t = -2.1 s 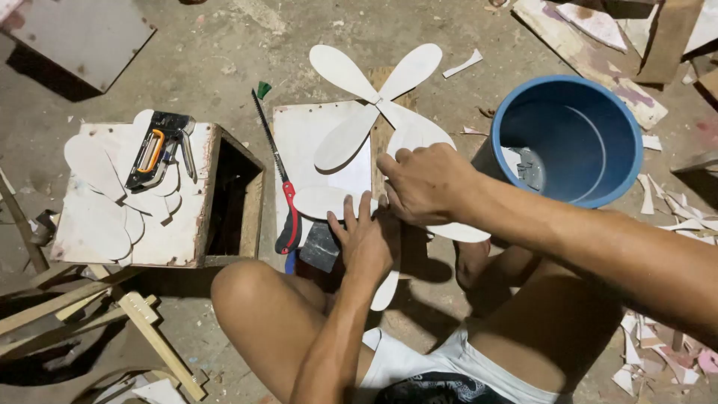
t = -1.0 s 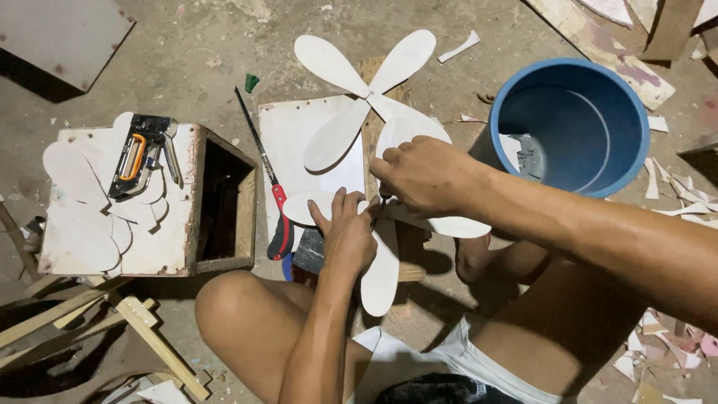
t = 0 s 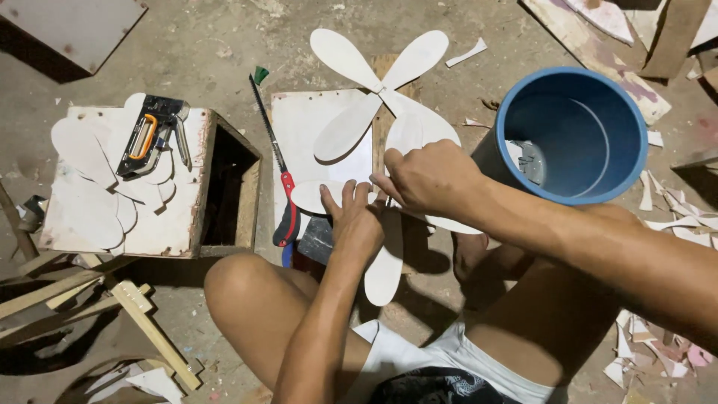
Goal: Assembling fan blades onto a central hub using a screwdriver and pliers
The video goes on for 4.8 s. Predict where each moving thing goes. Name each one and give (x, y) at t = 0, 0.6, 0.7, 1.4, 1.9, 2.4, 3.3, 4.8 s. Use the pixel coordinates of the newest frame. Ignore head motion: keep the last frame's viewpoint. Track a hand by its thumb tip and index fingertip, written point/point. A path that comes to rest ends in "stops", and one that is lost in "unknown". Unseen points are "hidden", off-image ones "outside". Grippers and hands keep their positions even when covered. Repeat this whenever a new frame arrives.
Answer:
black-handled screwdriver: (389, 199) (395, 195) (395, 191) hidden hidden (392, 193) hidden (383, 173)
left hand: (379, 212)/(384, 198) (374, 226)/(384, 195) (376, 227)/(383, 194) (375, 223)/(384, 196) (375, 220)/(384, 199) (376, 225)/(384, 195) (377, 226)/(385, 199) (387, 184)/(367, 123)
right hand: (379, 179)/(407, 172) (387, 177)/(418, 170) (396, 169)/(410, 159) (380, 179)/(394, 155) (374, 181)/(407, 169) (392, 196)/(395, 172) (393, 186)/(409, 177) (378, 142)/(400, 162)

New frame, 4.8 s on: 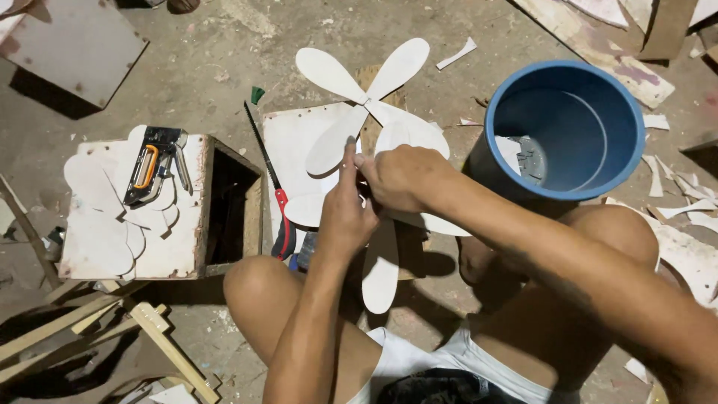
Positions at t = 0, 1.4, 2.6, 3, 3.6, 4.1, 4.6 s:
left hand: (369, 198)/(344, 142) (376, 202)/(376, 195) (380, 213)/(375, 211) (383, 203)/(383, 205) (397, 206)/(391, 206) (392, 205)/(388, 206) (388, 210)/(380, 212)
right hand: (353, 160)/(381, 175) (400, 244)/(398, 202) (398, 239)/(399, 201) (403, 241)/(400, 201) (394, 242)/(400, 218) (391, 240)/(395, 226) (403, 241)/(399, 201)

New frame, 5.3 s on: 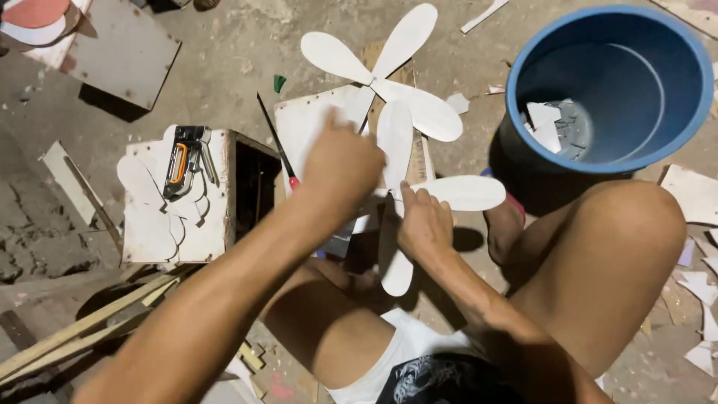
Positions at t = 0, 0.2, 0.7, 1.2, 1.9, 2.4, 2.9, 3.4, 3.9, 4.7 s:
black-handled screwdriver: hidden (329, 158) (357, 200) (369, 206) (370, 208) (370, 208) (371, 206) (368, 208) (330, 215) (335, 214)
left hand: (370, 167)/(369, 165) (342, 173)/(324, 155) (365, 208)/(356, 208) (375, 211)/(363, 213) (376, 212)/(366, 214) (377, 213)/(365, 215) (377, 214)/(366, 215) (376, 215)/(364, 215) (341, 219)/(330, 217) (343, 220)/(334, 218)
right hand: (407, 215)/(405, 185) (412, 203)/(418, 184) (426, 195)/(429, 189) (424, 185)/(421, 179) (400, 192)/(392, 190) (403, 190)/(393, 188) (401, 193)/(391, 189) (398, 194)/(391, 190) (403, 193)/(399, 195) (402, 192)/(394, 196)

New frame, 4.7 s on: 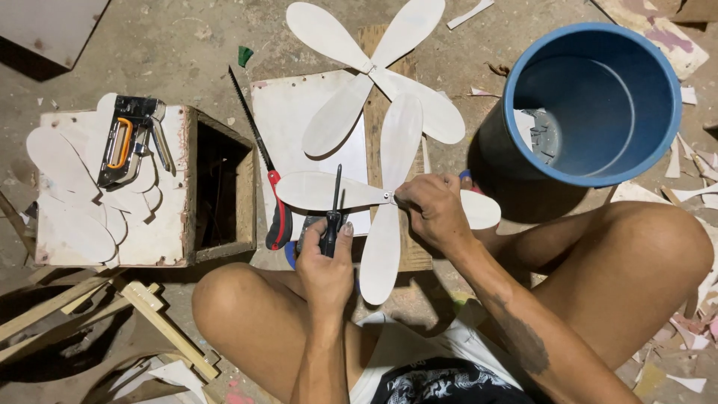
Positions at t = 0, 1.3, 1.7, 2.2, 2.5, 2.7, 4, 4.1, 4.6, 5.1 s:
black-handled screwdriver: (333, 220) (366, 192) (344, 208) (345, 207) (342, 210) (341, 210) (345, 212) (346, 211) (345, 212) (375, 201)
left hand: (344, 227)/(331, 223) (364, 194)/(359, 187) (342, 210)/(337, 204) (342, 211)/(337, 205) (338, 212)/(335, 206) (337, 214)/(333, 209) (343, 216)/(338, 208) (341, 215)/(338, 209) (341, 217)/(337, 210) (376, 203)/(373, 198)
right hand: (406, 197)/(399, 201) (404, 194)/(408, 171) (402, 193)/(406, 176) (404, 195)/(399, 194) (402, 197)/(400, 198) (401, 196)/(401, 199) (408, 197)/(403, 202) (408, 197)/(403, 202) (406, 195)/(402, 202) (401, 195)/(404, 191)

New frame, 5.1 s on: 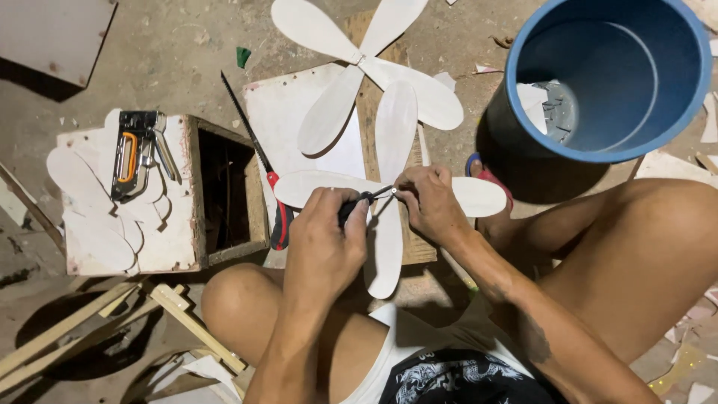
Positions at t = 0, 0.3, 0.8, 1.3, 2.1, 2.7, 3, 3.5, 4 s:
black-handled screwdriver: (361, 201) (374, 196) hidden hidden hidden (339, 229) (371, 206) (374, 195) (388, 207)
left hand: (362, 203)/(359, 198) (377, 197)/(373, 195) (397, 184)/(378, 186) (385, 213)/(396, 179) (389, 213)/(399, 184) (349, 230)/(344, 218) (379, 234)/(370, 210) (378, 247)/(372, 215) (378, 254)/(378, 217)

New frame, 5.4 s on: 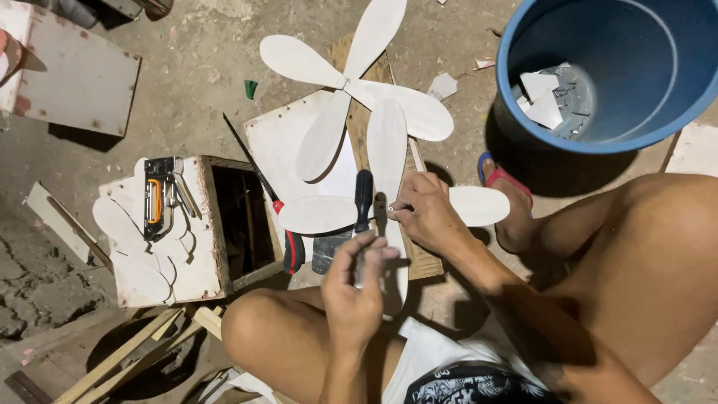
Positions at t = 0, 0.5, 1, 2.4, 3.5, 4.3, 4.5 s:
black-handled screwdriver: (362, 206) (375, 240) (365, 214) (365, 215) (345, 265) (361, 220) (369, 214)
left hand: (375, 252)/(373, 236) (372, 240)/(376, 238) (364, 217)/(372, 212) (357, 225)/(366, 223) (345, 275)/(348, 262) (373, 216)/(358, 214) (382, 209)/(359, 215)

